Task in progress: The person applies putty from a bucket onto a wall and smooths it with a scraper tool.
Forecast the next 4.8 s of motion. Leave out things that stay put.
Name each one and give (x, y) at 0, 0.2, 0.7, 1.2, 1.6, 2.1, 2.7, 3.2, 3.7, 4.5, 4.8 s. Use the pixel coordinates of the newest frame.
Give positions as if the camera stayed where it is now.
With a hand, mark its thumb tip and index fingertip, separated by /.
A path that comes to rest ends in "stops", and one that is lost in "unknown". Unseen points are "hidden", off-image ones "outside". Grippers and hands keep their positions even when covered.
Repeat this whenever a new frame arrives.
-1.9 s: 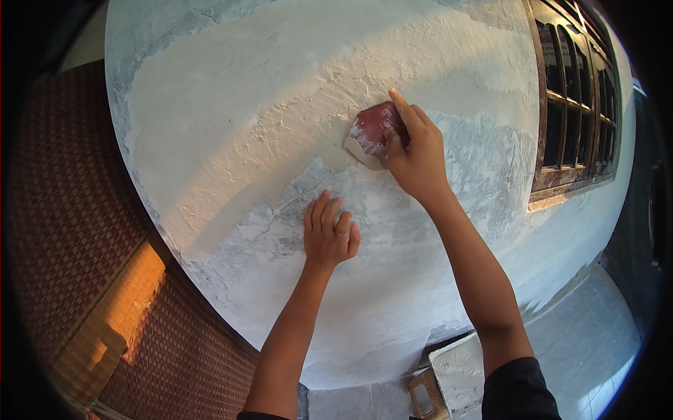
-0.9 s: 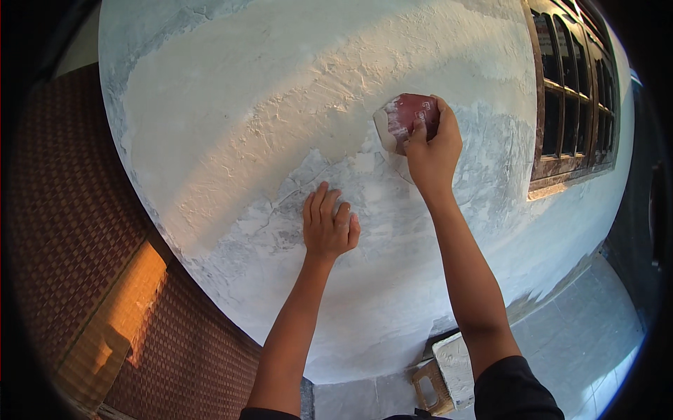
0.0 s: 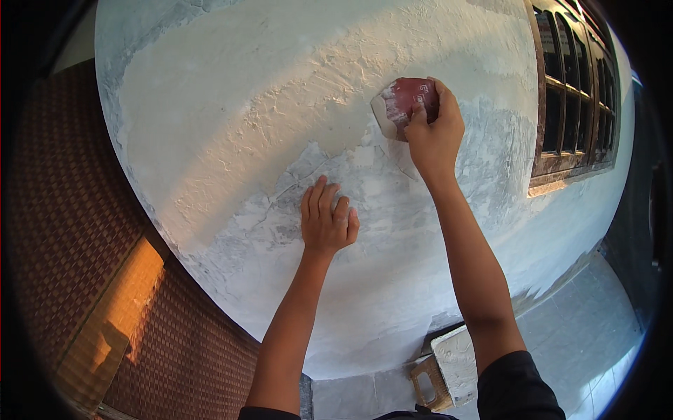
red putty scraper: (404, 108) (359, 122) (401, 109) (369, 112) (367, 116) (352, 120) (415, 121) (401, 119) (388, 106) (380, 120) (400, 121)
right hand: (419, 109)/(428, 83) (381, 123)/(382, 92) (412, 110)/(422, 80) (382, 112)/(392, 84) (381, 116)/(393, 87) (365, 123)/(373, 93) (422, 123)/(440, 109) (412, 124)/(431, 109) (401, 105)/(420, 102) (391, 122)/(408, 104) (413, 122)/(426, 102)

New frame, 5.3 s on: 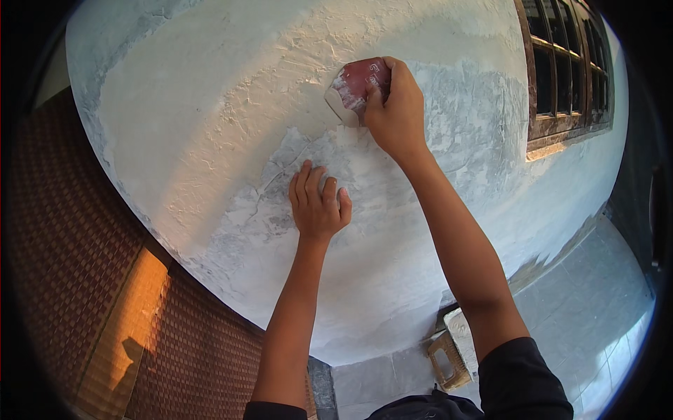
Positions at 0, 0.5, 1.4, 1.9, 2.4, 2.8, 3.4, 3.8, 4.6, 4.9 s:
red putty scraper: (357, 90) (370, 92) (445, 165) (477, 255) (494, 298) (501, 315) (494, 331) (495, 329) (493, 330) (495, 336)
right hand: (375, 89)/(379, 65) (384, 89)/(392, 63) (462, 164)/(467, 148) (489, 251)/(492, 242) (501, 296)/(500, 289) (505, 315)/(500, 313) (500, 328)/(493, 329) (500, 326)/(493, 327) (496, 323)/(489, 322) (496, 329)/(491, 328)

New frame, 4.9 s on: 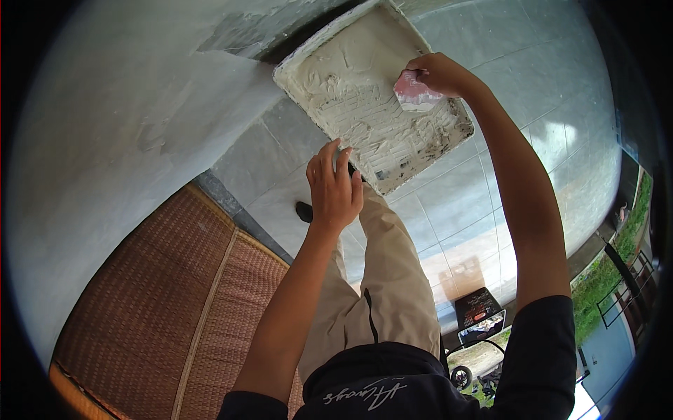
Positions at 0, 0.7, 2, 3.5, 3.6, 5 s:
red putty scraper: (416, 90) outside hidden hidden hidden hidden
left hand: (356, 173)/(348, 147) (180, 127)/(140, 87) unknown
right hand: (418, 77)/(407, 73) outside unknown

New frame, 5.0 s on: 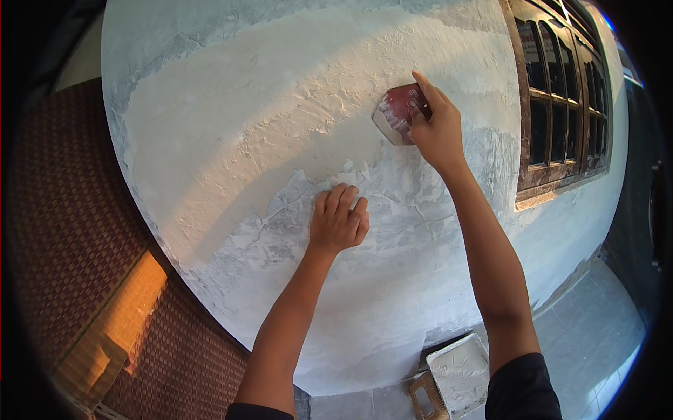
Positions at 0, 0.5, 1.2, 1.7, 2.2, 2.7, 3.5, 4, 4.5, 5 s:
red putty scraper: (401, 113) (378, 133) (378, 139) (375, 131) (410, 114) (405, 117) (389, 129) (412, 110) (388, 121) (428, 130)
right hand: (412, 124)/(403, 79) (403, 133)/(390, 91) (405, 135)/(395, 95) (398, 131)/(391, 91) (424, 119)/(423, 81) (420, 120)/(420, 85) (410, 132)/(406, 96) (423, 112)/(429, 79) (415, 122)/(420, 88) (439, 135)/(449, 107)

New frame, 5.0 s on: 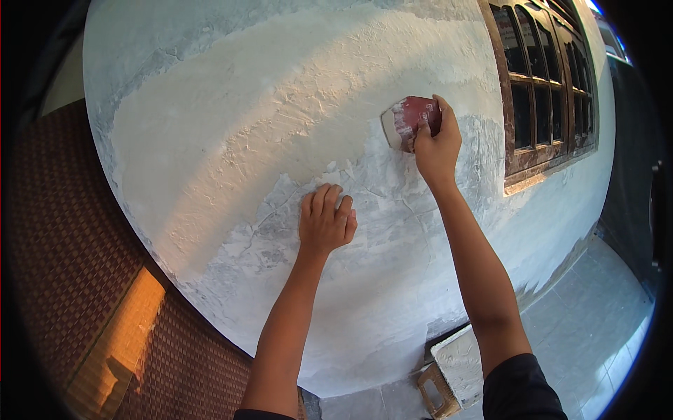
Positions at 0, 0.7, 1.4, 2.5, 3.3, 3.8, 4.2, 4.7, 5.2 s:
red putty scraper: (410, 123) (448, 228) (480, 313) (486, 357) (484, 356) (483, 357) (483, 363) (479, 357) (479, 356)
left hand: (350, 210)/(347, 198) (401, 265)/(403, 253) (441, 347)/(445, 335) (450, 397)/(452, 386) (450, 403)/(452, 393) unknown
right hand: (421, 127)/(430, 99) (458, 225)/(458, 214) (485, 312)/(484, 305) (492, 355)/(486, 354) (488, 353)/(481, 354) (486, 352)/(480, 352) (487, 357)/(478, 357) (482, 352)/(475, 352) (481, 351)/(475, 350)

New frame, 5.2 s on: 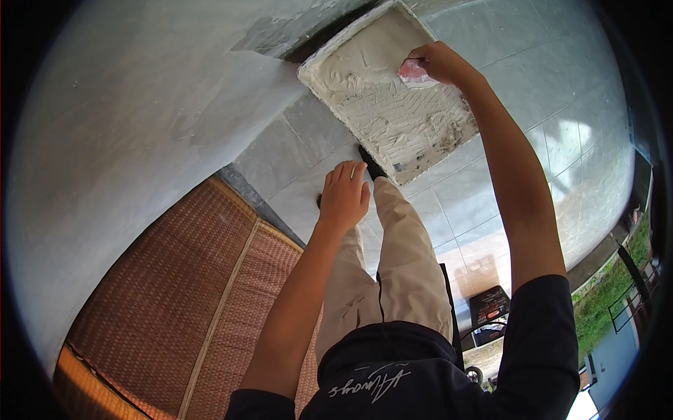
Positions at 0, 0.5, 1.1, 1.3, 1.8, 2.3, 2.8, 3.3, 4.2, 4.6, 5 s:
red putty scraper: (416, 71) (424, 87) (377, 56) (323, 38) hidden hidden hidden hidden hidden hidden hidden
right hand: (420, 62)/(406, 58) (426, 76)/(414, 71) (387, 49)/(376, 39) (346, 29)/(325, 10) unknown

